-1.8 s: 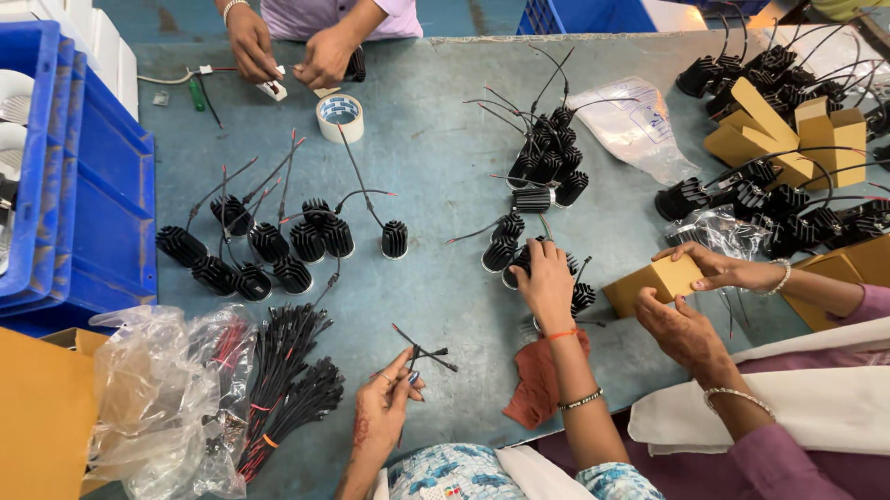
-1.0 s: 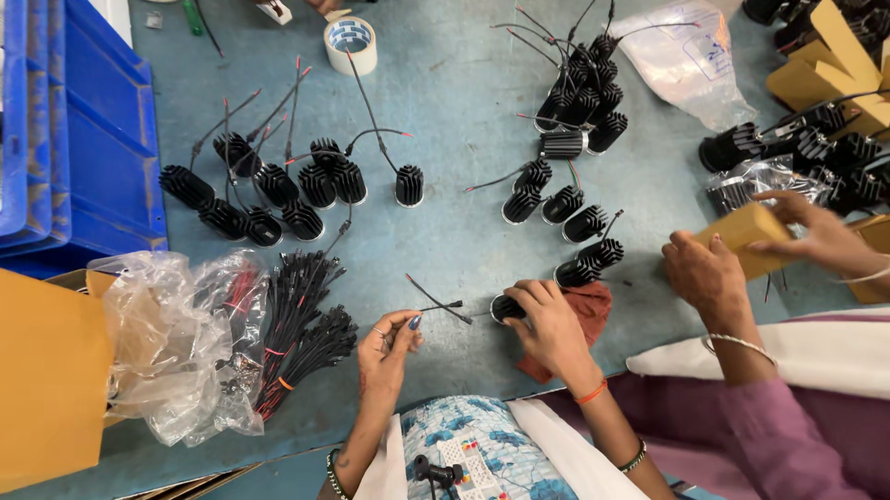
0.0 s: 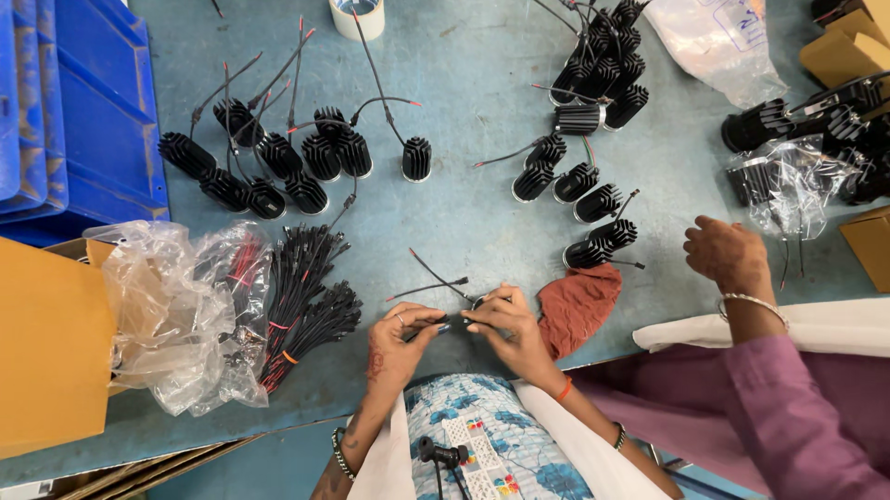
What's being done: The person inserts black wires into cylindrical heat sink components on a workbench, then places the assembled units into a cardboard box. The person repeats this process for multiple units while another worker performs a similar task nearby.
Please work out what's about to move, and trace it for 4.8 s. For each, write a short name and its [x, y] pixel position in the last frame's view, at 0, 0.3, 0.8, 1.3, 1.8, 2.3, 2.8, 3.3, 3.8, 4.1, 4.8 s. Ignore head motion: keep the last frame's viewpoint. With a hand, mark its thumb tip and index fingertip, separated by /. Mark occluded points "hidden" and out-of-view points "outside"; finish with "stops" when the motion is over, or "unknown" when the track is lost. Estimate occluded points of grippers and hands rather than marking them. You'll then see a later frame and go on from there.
black finned cylindrical heat sink: [485, 307] [486, 313] [484, 311] [483, 311] [484, 311] [483, 312] [490, 316] [433, 214] [402, 196] stops
short black connector wire: [426, 324] [427, 331] [429, 333] [415, 337] [420, 336] [416, 340] [416, 331] [385, 232] [352, 127] stops
short black connector wire: [441, 281] [441, 281] [441, 281] [441, 281] [441, 281] [441, 281] [441, 281] [441, 281] [441, 281] [436, 267] [431, 298]
left hand: [438, 328]/[441, 314] [443, 334]/[441, 316] [446, 335]/[451, 323] [444, 334]/[452, 325] [448, 337]/[455, 325] [451, 338]/[458, 327] [455, 335]/[460, 327] [350, 290]/[342, 266] [416, 310]/[420, 302] [460, 303]/[469, 295] [445, 300]/[445, 283]
right hand: [472, 332]/[464, 313] [476, 326]/[477, 314] [471, 333]/[464, 321] [470, 336]/[465, 325] [469, 338]/[464, 325] [471, 338]/[466, 329] [491, 347]/[477, 309] [423, 224]/[436, 190] [452, 214]/[458, 189] [585, 256]/[600, 242] [609, 258]/[623, 247]

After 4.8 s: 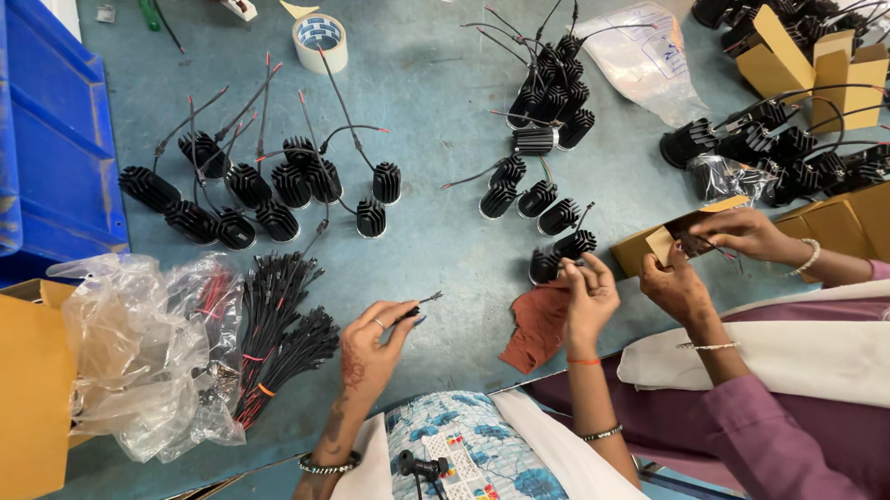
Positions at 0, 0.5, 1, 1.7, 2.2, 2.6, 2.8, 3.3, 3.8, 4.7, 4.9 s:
black finned cylindrical heat sink: [547, 264] [473, 294] [438, 352] [439, 341] [438, 340] [441, 342] [441, 344] [441, 353] [435, 367] [386, 183] [372, 181]
short black connector wire: [400, 317] [404, 336] [388, 349] [376, 362] [375, 363] [376, 368] [374, 371] [378, 379] [376, 380] [438, 127] [416, 127]
left hand: [415, 318]/[414, 301] [431, 333]/[427, 319] [413, 341]/[412, 327] [405, 357]/[408, 346] [403, 359]/[408, 350] [407, 368]/[411, 356] [407, 366]/[412, 356] [412, 370]/[420, 362] [413, 371]/[414, 357] [343, 348]/[340, 329] [368, 344]/[368, 328]
right hand: [571, 267]/[584, 255] [484, 289]/[481, 273] [438, 339]/[432, 329] [429, 355]/[427, 348] [429, 358]/[425, 352] [432, 364]/[426, 356] [433, 364]/[427, 357] [434, 372]/[429, 364] [461, 370]/[426, 353] [373, 191]/[394, 178] [358, 192]/[380, 177]

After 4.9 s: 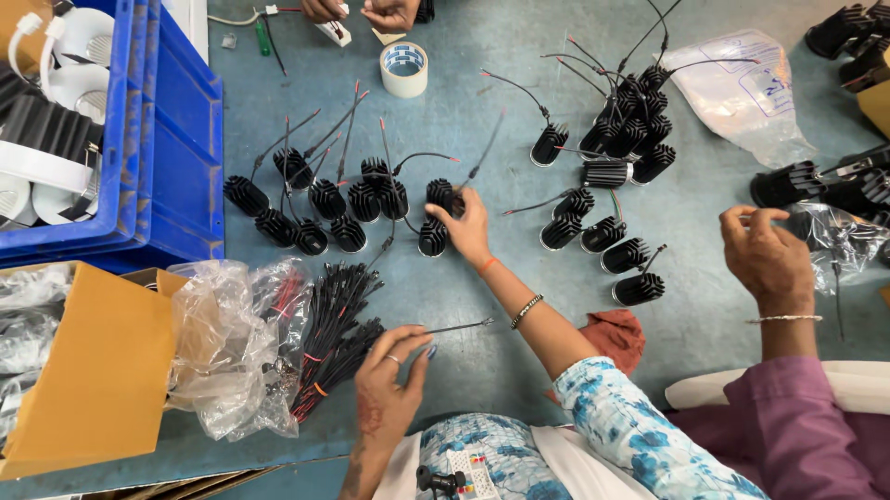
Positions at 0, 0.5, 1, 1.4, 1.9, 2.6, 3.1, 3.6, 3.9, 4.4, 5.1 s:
black finned cylindrical heat sink: [560, 231] [560, 231] [568, 223] [527, 292] [500, 334] [494, 340] [492, 340] [492, 352] [489, 362] [490, 331] [447, 155]
short black connector wire: [452, 328] [462, 324] [465, 317] [461, 323] [443, 348] [442, 364] [442, 365] [442, 366] [439, 366] [447, 229] [454, 94]
left hand: [425, 353]/[427, 337] [472, 335]/[471, 323] [490, 324]/[486, 309] [490, 322]/[489, 314] [458, 349]/[459, 336] [454, 362]/[459, 350] [454, 366]/[462, 359] [458, 371]/[467, 362] [460, 373]/[470, 364] [466, 361]/[486, 337] [404, 359]/[412, 344]
right hand: [426, 206]/[447, 193] [579, 223]/[588, 218] [584, 218]/[588, 212] [542, 285]/[538, 275] [501, 335]/[492, 318] [483, 357]/[475, 346] [482, 365]/[474, 354] [482, 367]/[477, 360] [489, 371]/[479, 360] [487, 345]/[487, 308] [436, 175]/[449, 143]

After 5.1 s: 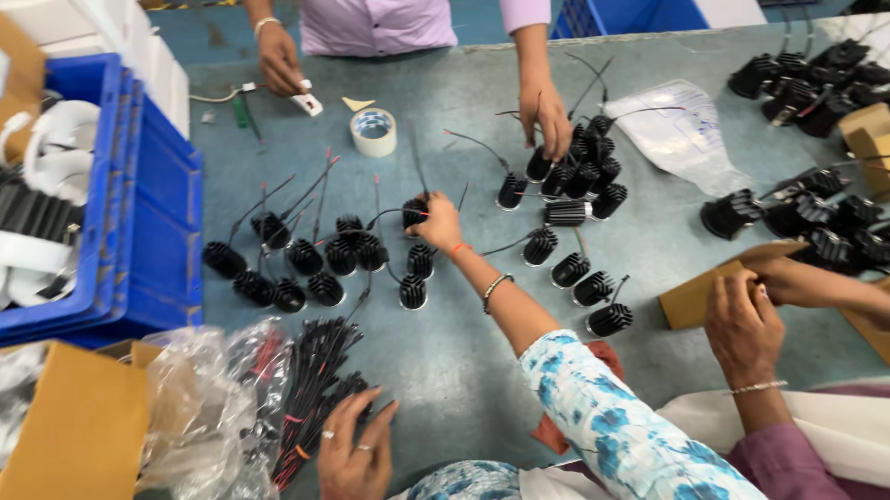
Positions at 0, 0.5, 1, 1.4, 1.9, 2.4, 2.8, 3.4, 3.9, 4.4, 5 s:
black finned cylindrical heat sink: [540, 246] [532, 254] [500, 310] [459, 384] [454, 383] [455, 379] [453, 380] [453, 418] [452, 421] stops
black wire bundle with orange band: [318, 425] [318, 425] [305, 431] [317, 422] [326, 415] [360, 416] [351, 434] [365, 419] stops
short black connector wire: hidden hidden hidden hidden hidden hidden hidden [393, 421] [378, 436] [383, 441] [388, 444]
left hand: [384, 421]/[391, 404] [368, 420]/[374, 402] [304, 406]/[304, 391] [333, 397]/[331, 386] [325, 396]/[318, 387] [362, 424]/[357, 411] [380, 404]/[375, 379] [411, 417]/[413, 402] [412, 428]/[419, 417] [418, 432]/[423, 421] [425, 430]/[433, 423]
right hand: [408, 232]/[418, 202] [528, 237]/[534, 216] [524, 299]/[516, 294] [471, 389]/[470, 377] [457, 418]/[450, 401] [452, 409]/[445, 393] [449, 394]/[446, 379] [441, 417]/[439, 406] [437, 428]/[436, 415] [439, 432]/[438, 421] [451, 448]/[445, 423]

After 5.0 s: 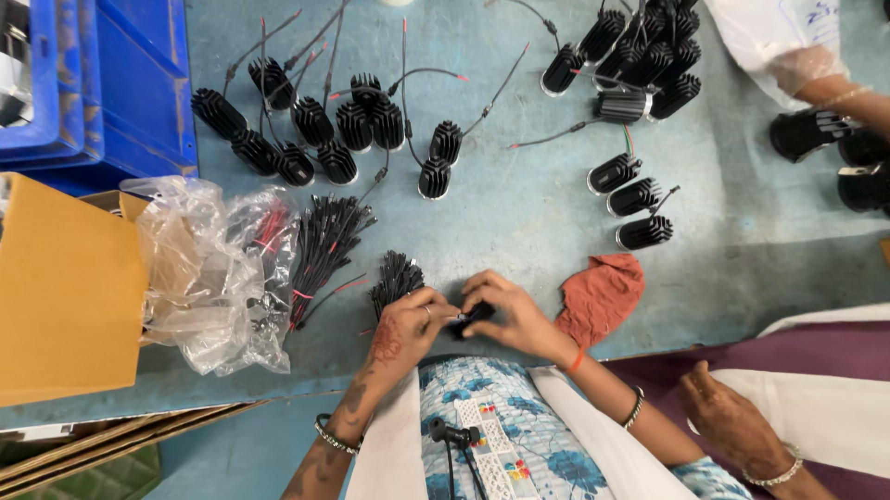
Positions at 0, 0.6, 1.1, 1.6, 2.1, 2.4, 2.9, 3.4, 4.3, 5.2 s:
black finned cylindrical heat sink: [473, 317] [510, 170] [442, 87] stops
black finned cylindrical heat sink: [644, 232] [644, 232] [644, 232] [644, 232] [644, 232] [644, 232] [638, 236] [604, 256] [517, 283] [495, 291]
black wire bundle with orange band: [395, 292] [395, 292] [390, 298] [392, 297] [354, 290] [348, 305] stops
short black connector wire: [412, 322] [583, 106] [439, 22] [480, 3] stops
short black connector wire: hidden hidden hidden hidden [478, 242] [515, 280] [434, 283] [428, 286] [424, 294] [433, 310]
left hand: [446, 316]/[455, 310] [388, 279]/[384, 254] [399, 324]/[367, 288] [405, 327]/[364, 294] [355, 312]/[327, 283] [465, 313]/[462, 276] [418, 295]/[422, 284] [434, 297]/[435, 288] [443, 292]/[449, 277] [447, 310]/[454, 299]
right hand: [470, 336]/[467, 312] [502, 185]/[523, 151] [435, 103]/[450, 66] [406, 251]/[403, 231] [498, 230]/[496, 223] [509, 281]/[509, 272] [630, 234]/[660, 223] [594, 267]/[616, 242] [498, 265]/[499, 257] [472, 311]/[469, 305]

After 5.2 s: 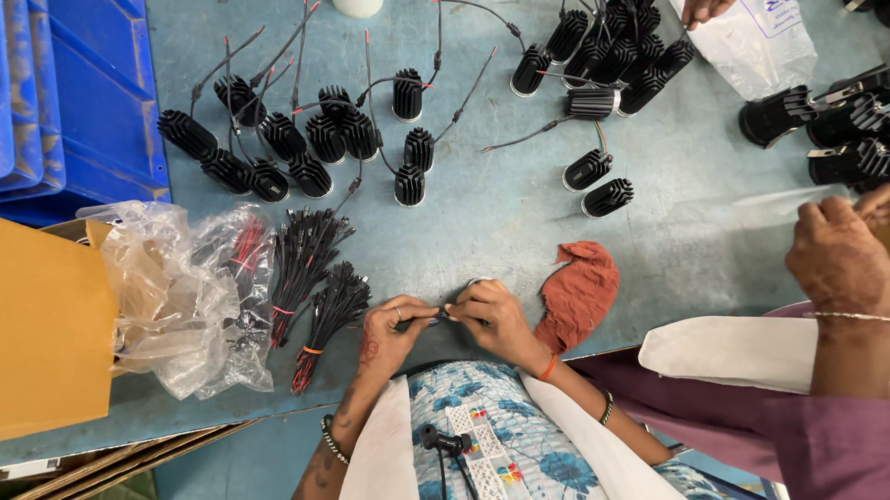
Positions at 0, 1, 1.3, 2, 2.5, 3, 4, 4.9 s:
black finned cylindrical heat sink: [477, 296] [473, 298] [500, 218] [476, 178] stops
black wire bundle with orange band: [328, 317] [328, 317] [328, 317] [338, 294] [370, 303] [339, 298] [336, 282] [336, 282]
short black connector wire: [414, 321] [416, 318] [424, 253] [440, 101] [446, 94] stops
short black connector wire: hidden hidden hidden hidden [382, 303] [452, 255] hidden [407, 313]
left hand: [430, 319]/[435, 308] [435, 313]/[437, 304] [395, 303]/[383, 271] [358, 307]/[356, 298] [386, 321]/[364, 286] [352, 308]/[327, 283] [402, 295]/[402, 277] [423, 311]/[428, 300]
right hand: [454, 318]/[450, 312] [474, 327]/[458, 297] [490, 224]/[502, 201] [461, 220]/[467, 191] [405, 317]/[391, 306] [490, 258]/[487, 250] [599, 194]/[606, 176] [476, 292]/[479, 280]

